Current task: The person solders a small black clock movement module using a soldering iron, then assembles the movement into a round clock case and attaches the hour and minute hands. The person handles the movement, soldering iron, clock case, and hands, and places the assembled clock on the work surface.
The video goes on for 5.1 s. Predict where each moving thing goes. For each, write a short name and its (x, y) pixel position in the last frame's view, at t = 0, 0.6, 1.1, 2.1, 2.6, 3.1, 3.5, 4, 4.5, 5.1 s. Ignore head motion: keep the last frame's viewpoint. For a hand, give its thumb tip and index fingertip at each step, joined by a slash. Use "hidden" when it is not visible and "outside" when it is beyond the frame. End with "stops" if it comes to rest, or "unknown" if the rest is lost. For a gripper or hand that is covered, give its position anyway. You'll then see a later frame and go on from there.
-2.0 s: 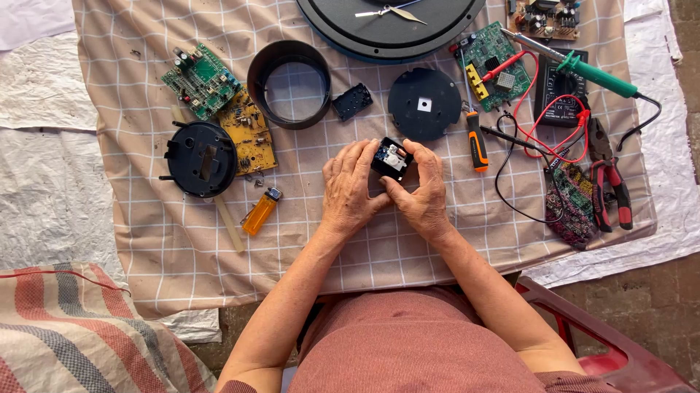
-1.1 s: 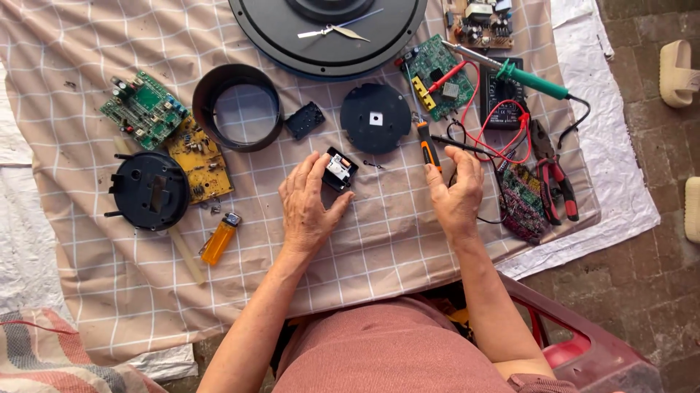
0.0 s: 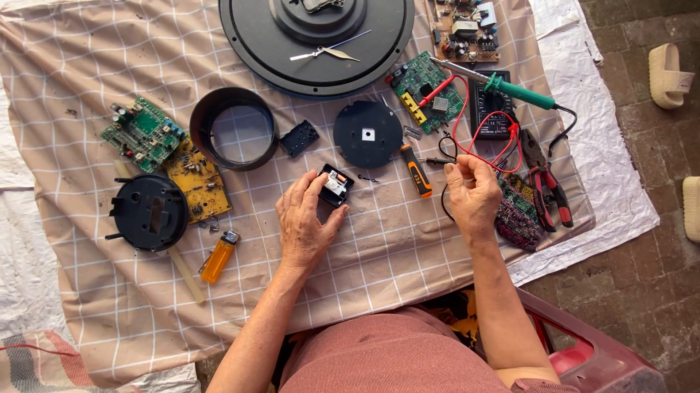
green-handled soldering iron: (497, 84) (497, 84) (495, 75) (481, 148) (473, 145) (465, 147) (400, 216) (392, 212) (390, 211) (455, 162)
left hand: (346, 208)/(325, 177) (344, 208)/(325, 178) (345, 207)/(323, 177) (342, 209)/(323, 176) (346, 206)/(311, 169) (341, 207)/(314, 169) stops
right hand: (447, 166)/(458, 160) (553, 122)/(548, 129) (555, 65)/(539, 72) (520, 156)/(516, 159) (512, 145)/(512, 153) (497, 146)/(501, 152) (460, 214)/(462, 218) (444, 208)/(448, 213) (436, 207)/(441, 210) (500, 178)/(500, 171)

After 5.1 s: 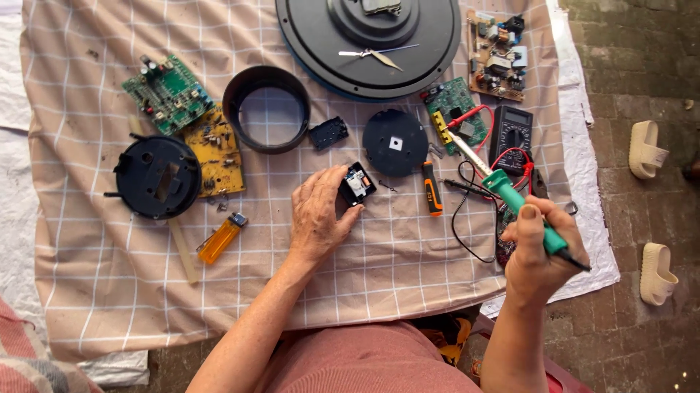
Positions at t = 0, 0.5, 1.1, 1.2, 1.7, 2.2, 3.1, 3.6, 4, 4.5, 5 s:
green-handled soldering iron: (499, 183) (499, 174) (497, 170) (497, 170) (506, 176) (429, 225) (407, 212) (423, 213) (443, 225) (460, 242) (461, 240)
left hand: (358, 210)/(345, 168) (359, 209)/(344, 169) (360, 209)/(345, 169) (359, 210)/(346, 168) (357, 209)/(346, 168) (356, 210)/(346, 168) (356, 209)/(346, 167) (363, 208)/(344, 168) (363, 257)/(381, 223) (384, 273)/(399, 244) (373, 201)/(384, 185)
right hand: (532, 207)/(529, 201) (521, 187)/(519, 188) (521, 181)/(520, 183) (520, 181)/(520, 183) (534, 198)/(531, 192) (467, 250)/(465, 241) (441, 232)/(440, 225) (461, 236)/(461, 230) (489, 255)/(486, 244) (509, 275)/(502, 261) (493, 273)/(494, 266)

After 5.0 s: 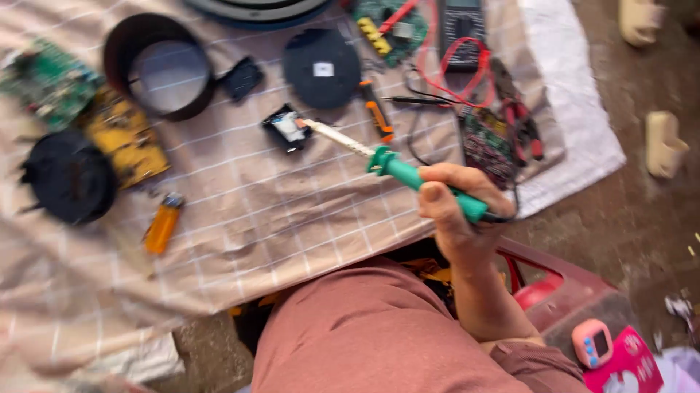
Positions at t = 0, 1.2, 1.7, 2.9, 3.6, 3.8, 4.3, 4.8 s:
green-handled soldering iron: (384, 162) (376, 160) (372, 153) (331, 145) (336, 146) (405, 100) (430, 83) (426, 79)
left hand: (310, 148)/(316, 128) (277, 202)/(269, 171) (324, 247)/(318, 209) (292, 160)/(255, 118) stops
right hand: (425, 187)/(427, 179) (429, 180)/(427, 169) (417, 172)/(418, 167) (370, 155)/(373, 150) (369, 156)/(373, 150) (447, 120)/(446, 115) (463, 96)/(460, 100) (454, 90)/(452, 92)

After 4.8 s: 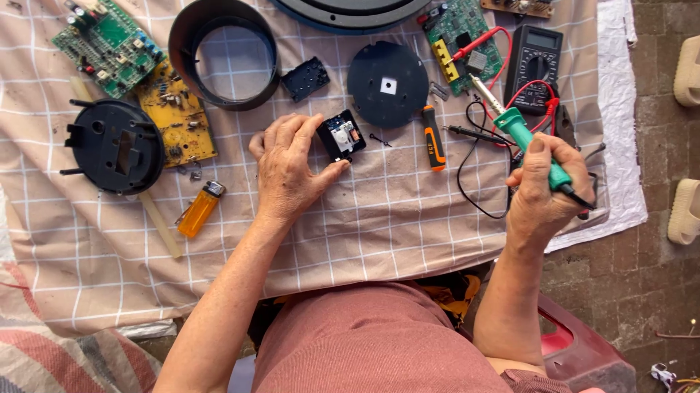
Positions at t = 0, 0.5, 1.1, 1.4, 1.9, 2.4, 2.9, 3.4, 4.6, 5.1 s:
green-handled soldering iron: (512, 122) (509, 121) (424, 186) (423, 182) (420, 180) (418, 181) (417, 181) (494, 160) (513, 120) (471, 174)
right hand: (542, 142)/(536, 142) (539, 137)/(537, 139) (477, 205)/(472, 202) (474, 199)/(469, 196) (467, 197)/(464, 196) (466, 197)/(462, 194) (463, 195)/(460, 193) (554, 192)/(544, 188) (547, 134)/(543, 141) (536, 195)/(526, 196)

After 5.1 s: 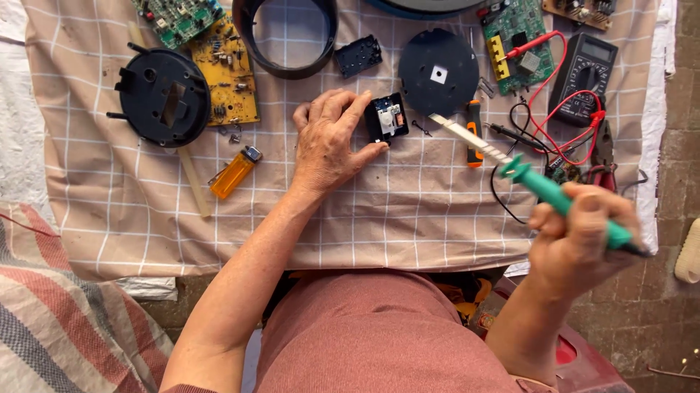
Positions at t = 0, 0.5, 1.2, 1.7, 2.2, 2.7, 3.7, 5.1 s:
green-handled soldering iron: (517, 170) (476, 169) (467, 161) (468, 161) (552, 151) (583, 128) (575, 107) (464, 135)
right hand: (586, 198)/(572, 199) (534, 193)/(522, 193) (524, 178)/(514, 182) (523, 180)/(514, 180) (618, 191)/(598, 189) (620, 160)/(607, 160) (615, 122)/(604, 130) (522, 146)/(517, 153)

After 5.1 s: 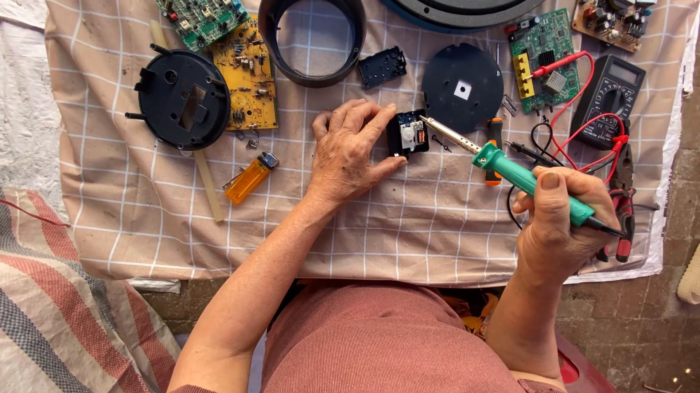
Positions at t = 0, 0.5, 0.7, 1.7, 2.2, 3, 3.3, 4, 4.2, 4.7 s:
green-handled soldering iron: (489, 157) (552, 171) (627, 158) (588, 75) (582, 76) (474, 165) (469, 159) (469, 155) (498, 183) (497, 199)
right hand: (551, 174)/(542, 179) (630, 202)/(608, 202) (691, 202)/(670, 200) (625, 93)/(615, 94) (621, 92)/(610, 101) (534, 180)/(529, 184) (523, 174)/(519, 178) (523, 165)/(517, 172) (567, 207)/(562, 203) (553, 220)/(545, 221)

